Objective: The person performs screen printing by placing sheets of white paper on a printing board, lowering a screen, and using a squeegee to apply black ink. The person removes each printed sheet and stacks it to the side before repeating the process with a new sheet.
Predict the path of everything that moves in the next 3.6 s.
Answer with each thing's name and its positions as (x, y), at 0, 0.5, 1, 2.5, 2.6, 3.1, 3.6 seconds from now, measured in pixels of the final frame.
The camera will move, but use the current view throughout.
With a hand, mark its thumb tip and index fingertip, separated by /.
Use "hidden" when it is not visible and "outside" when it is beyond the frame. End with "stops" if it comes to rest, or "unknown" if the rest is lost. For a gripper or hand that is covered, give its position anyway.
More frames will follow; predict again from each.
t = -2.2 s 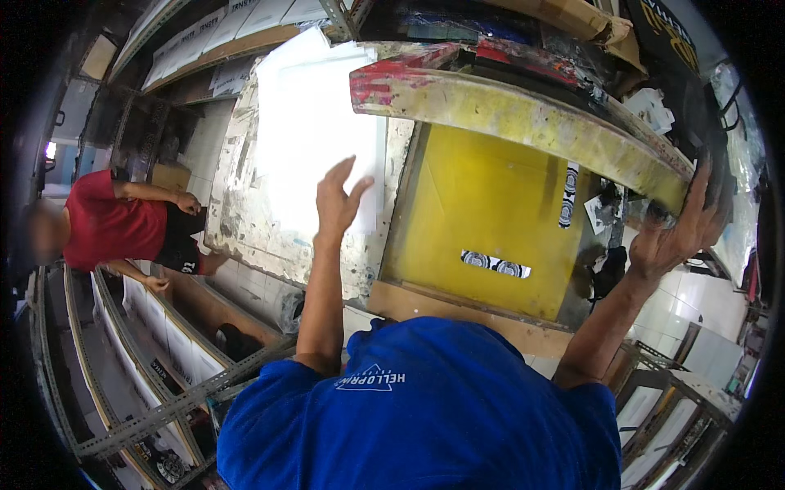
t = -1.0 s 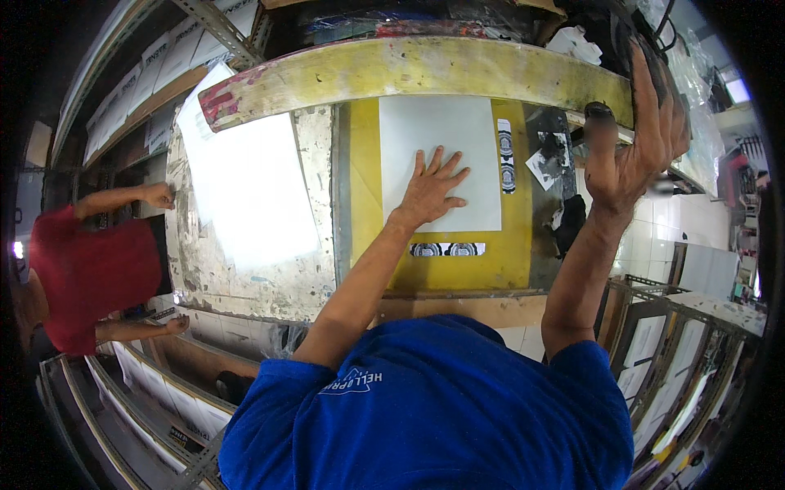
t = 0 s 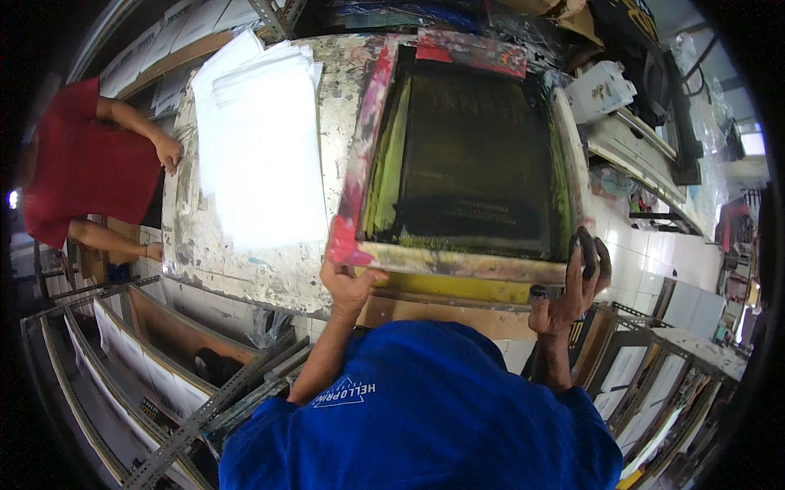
wooden printing screen frame: (469, 157) (452, 158) (453, 156) (458, 160) stops
red ink-stained squeegee: (472, 55) (464, 61) (459, 56) (457, 207) (458, 171) (463, 70) (472, 138)
left hand: (384, 270)/(344, 229) (392, 276)/(358, 238) (395, 277)/(358, 237) (388, 269)/(364, 234) (389, 271)/(364, 235) stops
right hand: (536, 283)/(577, 239) (476, 67)/(468, 36) (473, 65)/(463, 46) (466, 220)/(457, 177) (467, 187)/(460, 144) (473, 77)/(464, 48) (475, 143)/(459, 119)

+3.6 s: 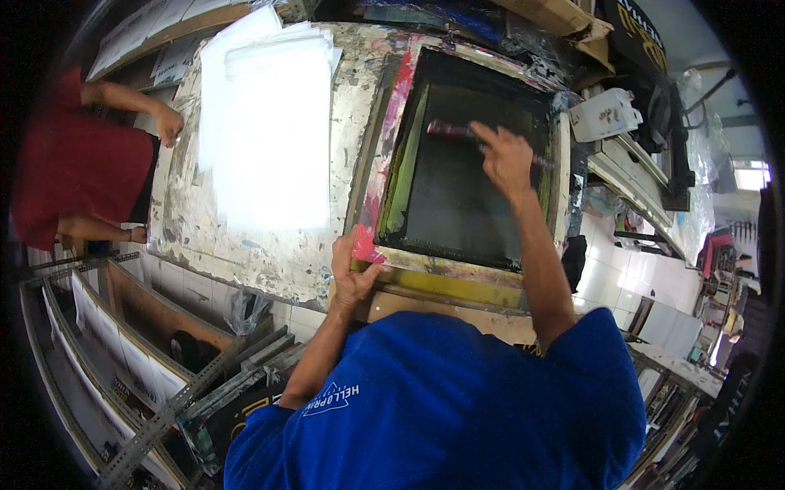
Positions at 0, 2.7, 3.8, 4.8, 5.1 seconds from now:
wooden printing screen frame: (466, 165) (562, 57) (557, 46) (548, 70) (500, 158)
red ink-stained squeegee: (488, 143) hidden hidden hidden (529, 210)
white paper sheet: hidden (268, 152) (444, 146) (475, 178) (476, 252)
left hand: (388, 266)/(361, 229) (325, 207)/(314, 197) (463, 202)/(470, 172) (485, 217)/(489, 172) (410, 231)/(342, 159)
right hand: (484, 148)/(473, 123) (596, 18)/outside (603, 15)/(610, 2) (599, 55)/(600, 34) (540, 217)/(538, 169)

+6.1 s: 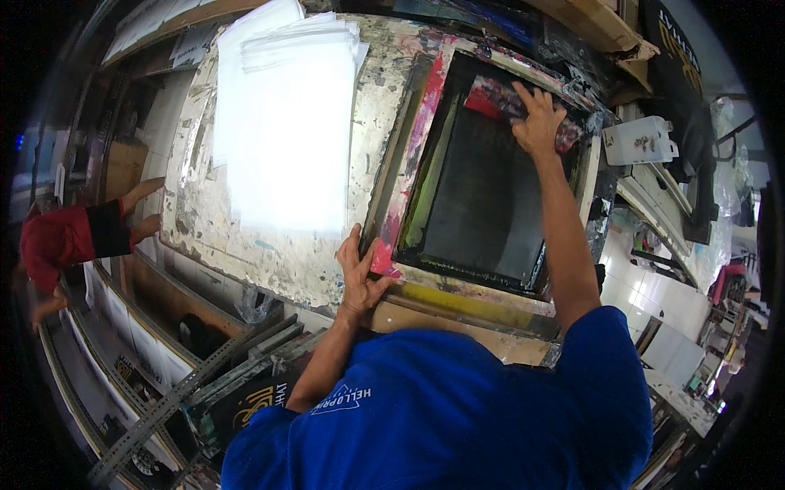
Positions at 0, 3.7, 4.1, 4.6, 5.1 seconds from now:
wooden printing screen frame: (491, 178) hidden hidden hidden (622, 131)
white paper sheet: hidden (328, 162) (431, 164) (497, 185) (502, 196)
left hand: (402, 279)/(379, 238) (378, 210)/(372, 192) (451, 216)/(455, 183) (502, 243)/(517, 214) (506, 249)/(523, 213)

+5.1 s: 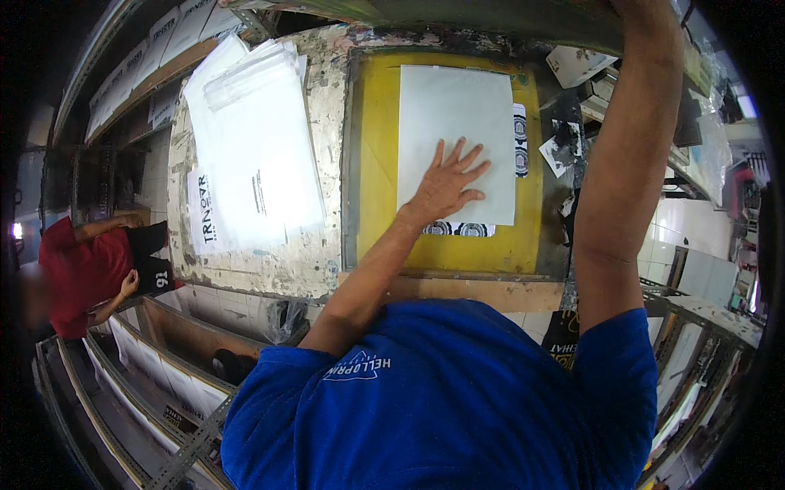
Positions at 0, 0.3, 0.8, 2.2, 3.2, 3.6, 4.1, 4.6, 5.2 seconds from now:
wooden printing screen frame: (478, 15) (437, 102) (447, 131) (450, 131) outside outside outside outside outside
red ink-stained squeegee: hidden (446, 86) (459, 209) (470, 179) outside outside outside outside hidden
white paper sheet: (456, 145) (437, 202) hidden hidden (455, 145) (387, 131) (254, 181) (242, 189) (242, 189)
white paper sheet: hidden hidden hidden hidden hidden hidden hidden (261, 143) (330, 156)
left hand: (481, 196)/(485, 156) (384, 199)/(301, 133) (385, 246)/(358, 214) (380, 244)/(348, 215) (402, 77)/(397, 78) (286, 129)/(286, 131) (195, 232)/(197, 236) (328, 204)/(318, 196) (368, 190)/(357, 169)
right hand: outside (501, 121)/(477, 58) (459, 218)/(441, 180) (469, 185)/(445, 152) outside outside outside outside outside

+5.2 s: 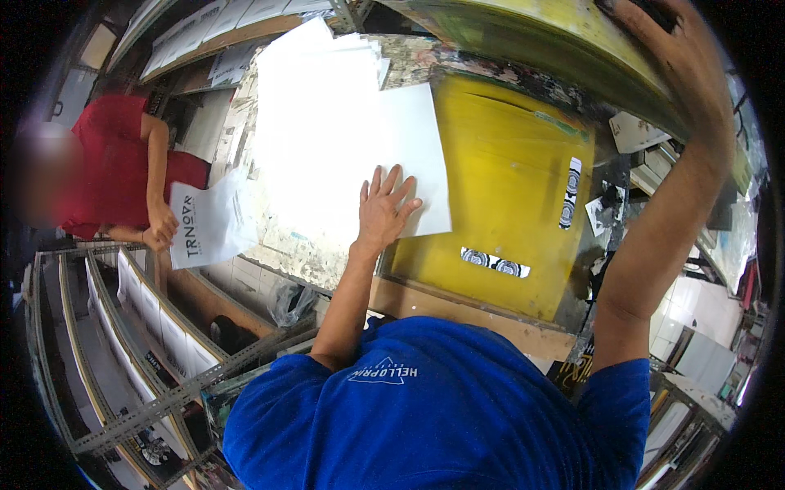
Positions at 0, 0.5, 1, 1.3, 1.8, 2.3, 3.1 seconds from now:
wooden printing screen frame: (564, 51) (566, 46) (567, 55) (554, 64) (511, 170) stops
red ink-stained squeegee: hidden hidden hidden hidden (502, 241) (520, 163) (532, 87)
white paper sheet: (392, 162) (507, 165) (511, 182) stops
left hand: (421, 204)/(415, 181) (520, 222)/(528, 193) (521, 242)/(532, 212) (511, 216)/(498, 161) (425, 262)/(404, 221) (421, 264)/(404, 230) (425, 270)/(404, 233)
right hand: (595, 0)/outside outside outside (601, 44)/(586, 10) (500, 246)/(501, 213) (518, 174)/(511, 133) (544, 95)/(539, 64)

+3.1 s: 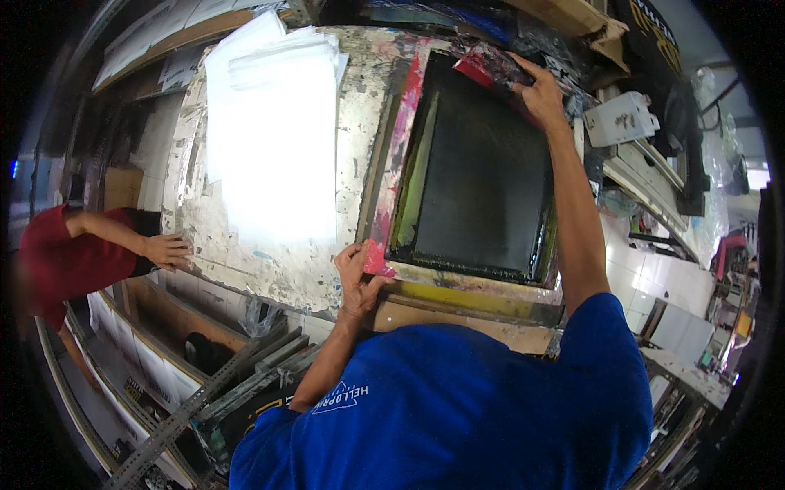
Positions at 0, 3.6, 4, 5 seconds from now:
red ink-stained squeegee: (503, 81) hidden hidden (480, 236)
white paper sheet: (285, 157) (481, 175) (482, 183) hidden
left hand: (397, 280)/(372, 243) (498, 229)/(507, 199) (499, 242)/(511, 209) (391, 271)/(371, 235)

